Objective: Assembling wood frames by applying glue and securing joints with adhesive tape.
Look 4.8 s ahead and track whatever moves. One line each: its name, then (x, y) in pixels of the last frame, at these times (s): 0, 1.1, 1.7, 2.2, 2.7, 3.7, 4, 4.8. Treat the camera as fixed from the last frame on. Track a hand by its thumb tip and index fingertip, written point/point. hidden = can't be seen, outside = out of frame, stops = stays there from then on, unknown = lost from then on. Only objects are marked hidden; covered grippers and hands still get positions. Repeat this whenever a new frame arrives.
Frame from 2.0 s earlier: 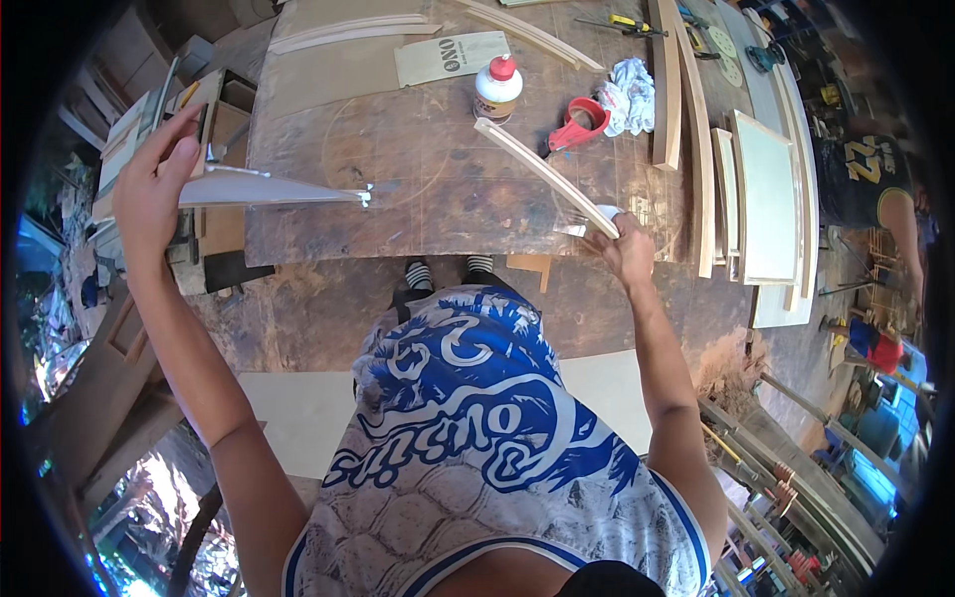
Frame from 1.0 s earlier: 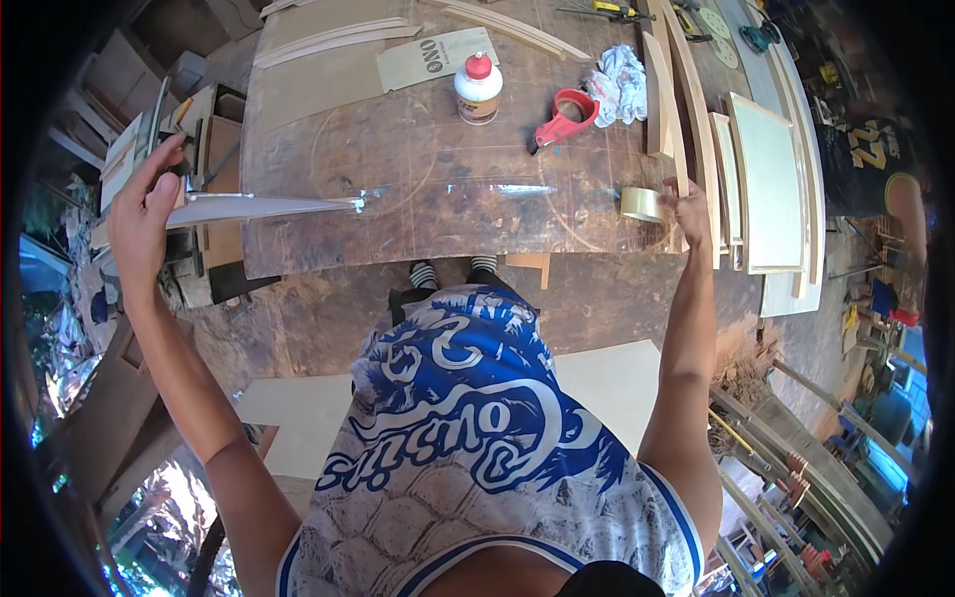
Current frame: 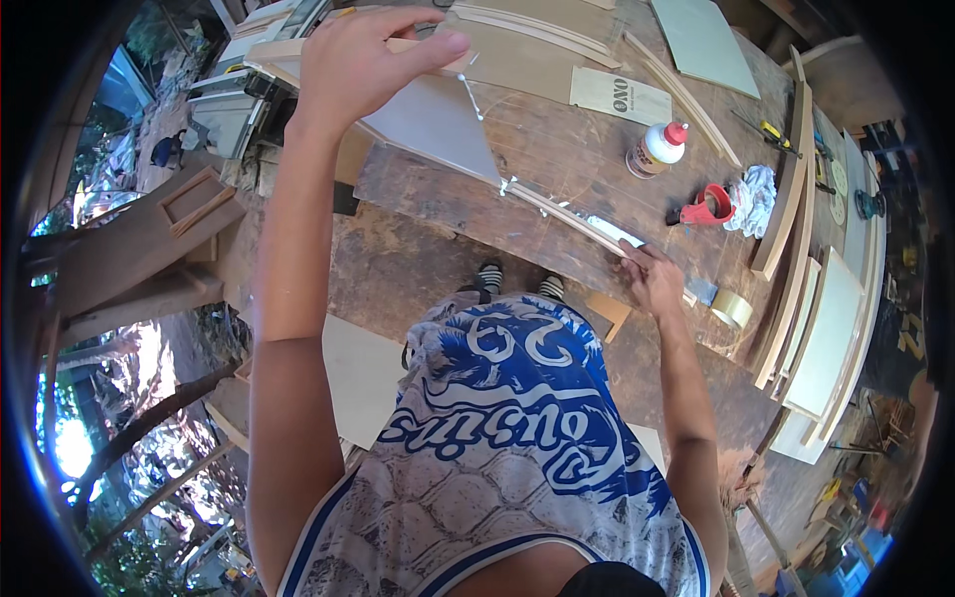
white panel with wooden frame: (410, 113) (412, 114) (427, 113) (435, 115) (426, 109) (410, 116) (404, 126) (397, 141)
white glue bottle with red cap: (657, 151) (657, 151) (657, 151) (657, 151) (657, 151) (659, 124) hidden (565, 158)
left hand: (447, 45)/(434, 14) (453, 51)/(434, 20) (437, 43)/(425, 18) (430, 41)/(424, 16) (440, 48)/(428, 17) (450, 48)/(432, 21) (459, 48)/(442, 18) (477, 47)/(488, 22)
right hand: (629, 263)/(622, 244) (627, 261)/(621, 241) (620, 254)/(619, 240) (620, 252)/(620, 238) (729, 322)/(746, 287) (686, 123)/(669, 108) unknown

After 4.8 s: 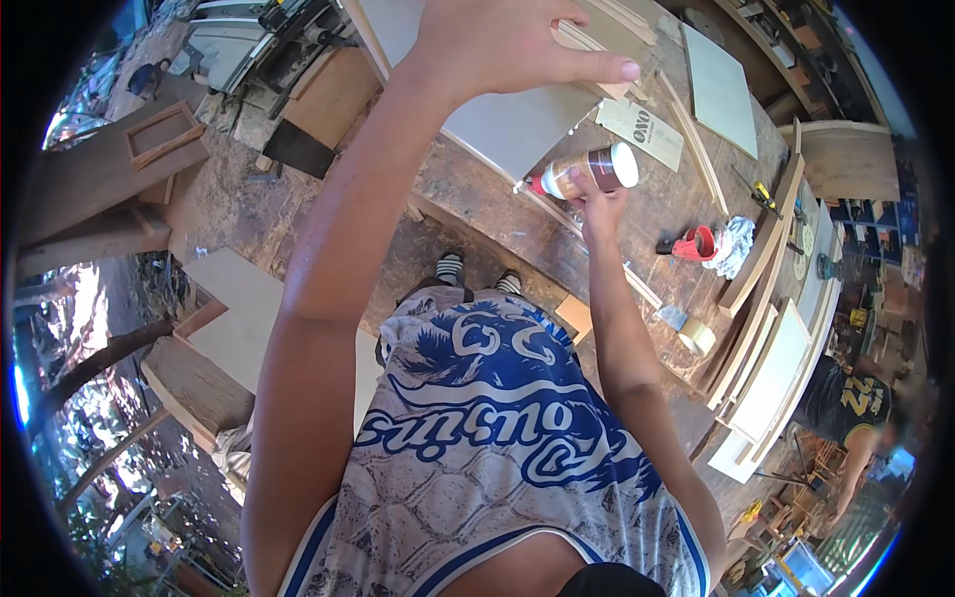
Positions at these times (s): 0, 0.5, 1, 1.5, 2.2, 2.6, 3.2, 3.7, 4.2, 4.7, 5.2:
white panel with wooden frame: (492, 116) (495, 112) (496, 114) (496, 110) (500, 107) stops
white glue bottle with red cap: (588, 173) (585, 172) (592, 181) (605, 198) (627, 223) (644, 242) (670, 272) (692, 307) (704, 327) (698, 340) (695, 342)
left hand: (626, 69)/(626, 45) (617, 65)/(615, 40) (621, 74)/(619, 43) (603, 64)/(594, 26) (575, 59)/(558, 15) (574, 62)/(561, 21) (575, 59)/(553, 17) (559, 42)/(543, 9) (537, 31)/(529, 9) (535, 27)/(527, 8) (542, 34)/(529, 10)
right hand: (578, 170)/(595, 165) (573, 170)/(587, 164) (582, 176)/(596, 173) (595, 192)/(610, 189) (619, 217)/(631, 214) (636, 236)/(648, 233) (662, 267)/(674, 261) (688, 302)/(698, 299) (700, 321)/(709, 320) (693, 333)/(701, 334) (695, 335)/(702, 339)

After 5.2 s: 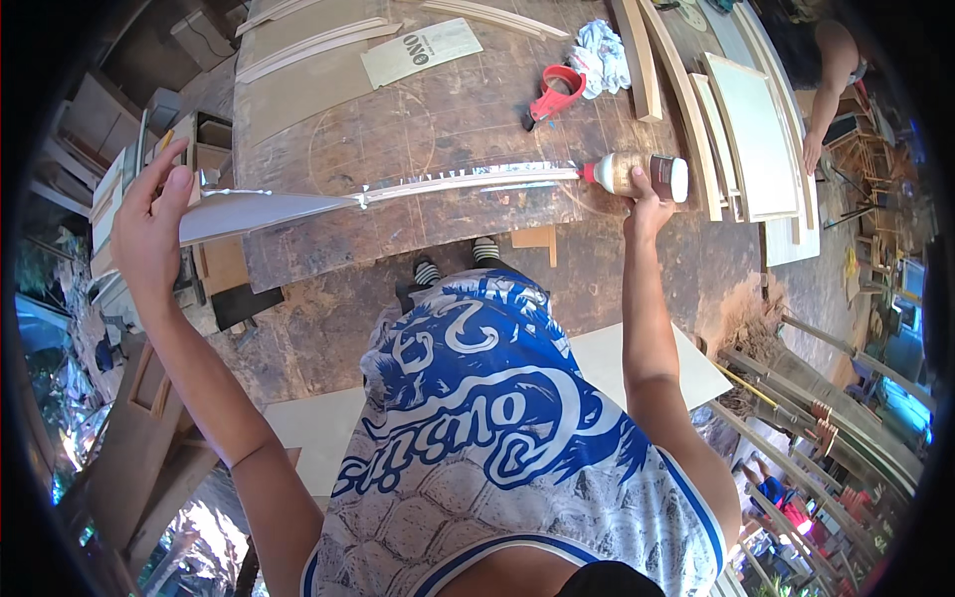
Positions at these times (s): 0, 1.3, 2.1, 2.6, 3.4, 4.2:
white panel with wooden frame: (231, 213) (222, 221) (232, 208) (223, 210) (228, 204) (215, 196)
grooved wooden strip: (473, 179) (473, 179) (473, 179) (473, 179) (478, 174) (284, 213)
roll of clear tape: (639, 166) (639, 166) (639, 161) (637, 160) (649, 153) outside
white glue bottle with red cap: (639, 176) (478, 76) stops
left hand: (182, 166)/(179, 146) (177, 169)/(176, 143) (242, 151)/(213, 118) (212, 141)/(211, 120) (193, 173)/(197, 150) (220, 177)/(195, 147)
right hand: (636, 168)/(649, 164) (509, 92)/(473, 90) (661, 178)/(655, 146) (655, 170)/(653, 141) (665, 166)/(663, 139) unknown

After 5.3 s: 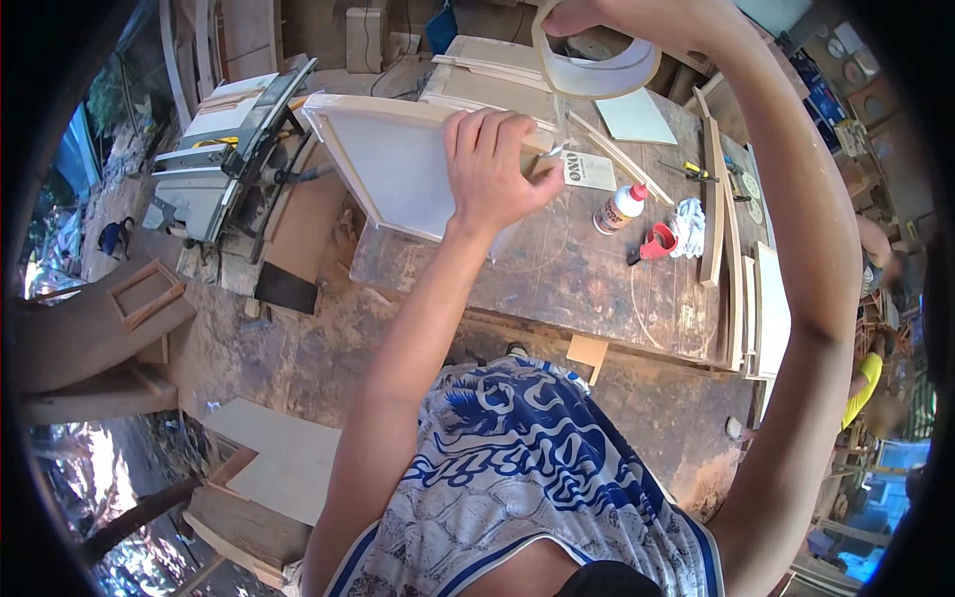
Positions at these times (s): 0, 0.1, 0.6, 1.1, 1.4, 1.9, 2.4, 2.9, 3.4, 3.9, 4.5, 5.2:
roll of clear tape: (597, 49) (590, 49) (578, 26) (492, 3) (439, 45) (397, 47) (381, 63) (408, 61) (420, 62) (427, 64) (421, 62) (361, 79)
red tape dispenser: (654, 245) (654, 245) (654, 245) (654, 245) (654, 245) (654, 245) (648, 257) (663, 187) (631, 84) (605, 63) (581, 55) (586, 40)
left hand: (552, 160)/(531, 127) (548, 157)/(533, 128) (544, 155)/(535, 137) (538, 135)/(474, 82) (508, 79)/(394, 44) (447, 67)/(444, 64) (437, 81)/(425, 77) (462, 80)/(466, 81) (481, 81)/(483, 86) (486, 83)/(488, 90) (474, 85)/(471, 80) (435, 84)/(440, 87)
right hand: (593, 32)/outside (588, 33)/(583, 3) (600, 53)/(599, 33) (454, 36)/(467, 23) (369, 47)/(395, 31) (653, 244)/(660, 232) (654, 270)/(651, 247) (666, 168)/(640, 169) (591, 73)/(606, 83) (551, 63)/(582, 68) (518, 62)/(546, 66) (536, 53)/(558, 59)

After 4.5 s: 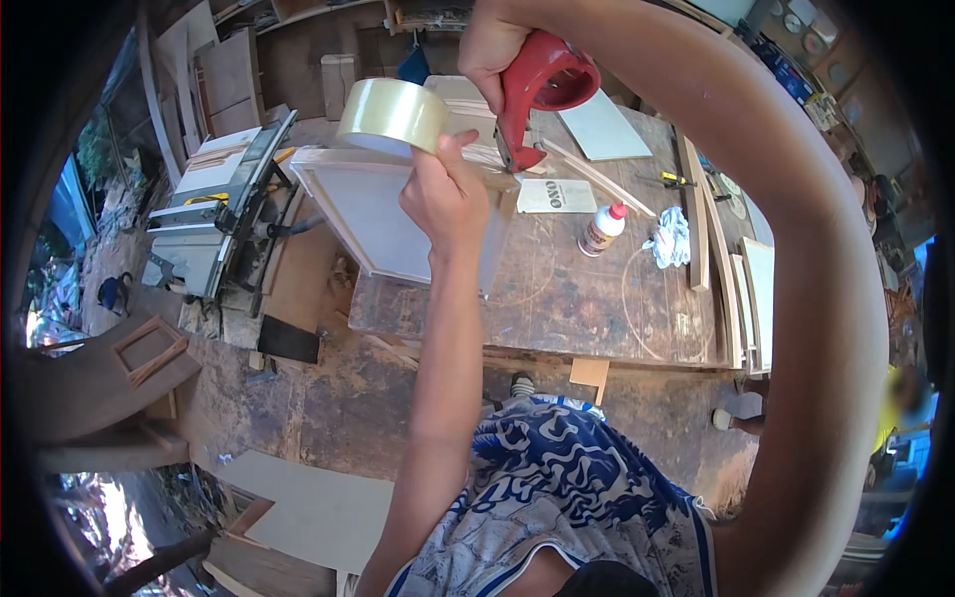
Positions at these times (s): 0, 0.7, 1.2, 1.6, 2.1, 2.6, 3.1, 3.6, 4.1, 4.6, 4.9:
white panel with wooden frame: (400, 213) (400, 213) (400, 213) (400, 213) (400, 213) (400, 213) (418, 215) (476, 202) (496, 247) (495, 252) (488, 347)
grooved wooden strip: (498, 239) (498, 239) (498, 239) (498, 239) (498, 239) (498, 239) (487, 251) (567, 230) (611, 258) (616, 265) (598, 329)
roll of clear tape: (391, 118) (338, 139) (367, 108) (358, 117) (629, 67) (619, 210) (607, 284) stops
red tape dispenser: (539, 90) (543, 72) (642, 297) (667, 298) stops
left hand: (443, 135)/(440, 129) (407, 138)/(412, 139) (397, 128)/(406, 128) (386, 137)/(397, 135) (436, 147)/(419, 119) (427, 147)/(410, 132) (282, 152)/(281, 149) (353, 186)/(393, 176) (388, 237)/(398, 230) (375, 244)/(385, 236) (405, 284)/(410, 286)
right hand: (481, 106)/(507, 105) (498, 93)/(520, 95) (636, 296)/(632, 287) (554, 156)/(544, 140) (651, 91)/(632, 78) (586, 258)/(586, 240) (493, 275)/(517, 246) (578, 237)/(562, 218) (573, 239)/(564, 235) (562, 250)/(556, 246) (559, 281)/(544, 286)

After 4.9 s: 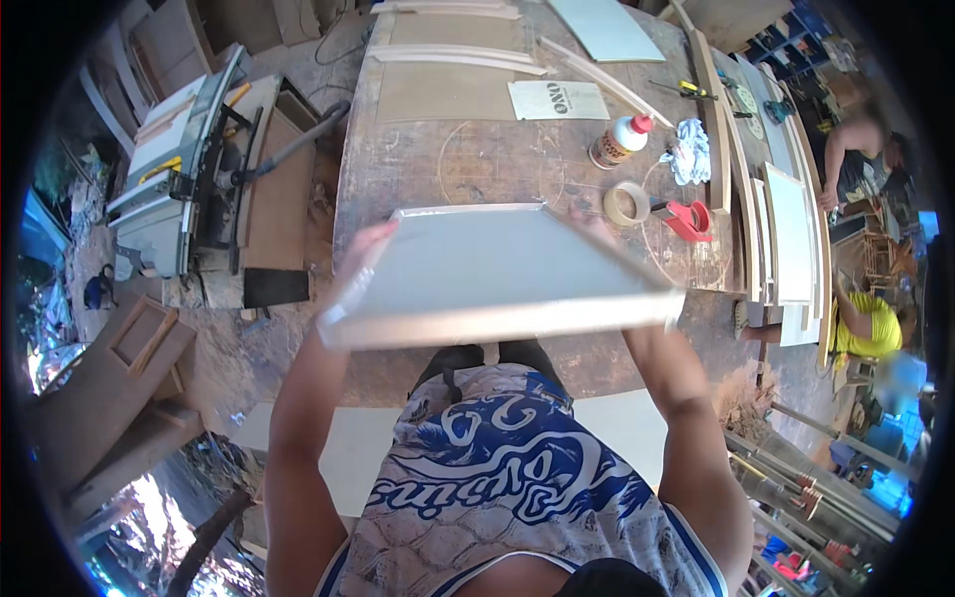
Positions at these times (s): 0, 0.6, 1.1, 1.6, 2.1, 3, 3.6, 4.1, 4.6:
white panel with wooden frame: (489, 269) (491, 133) (509, 167) (506, 166) (510, 159) (497, 129) (430, 96) (436, 52) (460, 36)
grooved wooden strip: (612, 249) (602, 155) (621, 187) (620, 186) (630, 182) (618, 154) (546, 63) outside outside
left hand: (391, 219)/(397, 217) (349, 128)/(378, 108) (321, 113)/(337, 76) (330, 106)/(353, 82) (335, 105)/(362, 75) (367, 150)/(384, 129) (324, 176)/(357, 147) (321, 179)/(362, 137) (342, 155)/(381, 115)
right hand: (571, 199)/(553, 203) (650, 146)/(619, 108) (695, 177)/(677, 133) (681, 160)/(676, 144) (708, 154)/(671, 117) (598, 168)/(579, 162) (673, 144)/(606, 115) (750, 132)/(664, 73) (736, 132)/(675, 76)

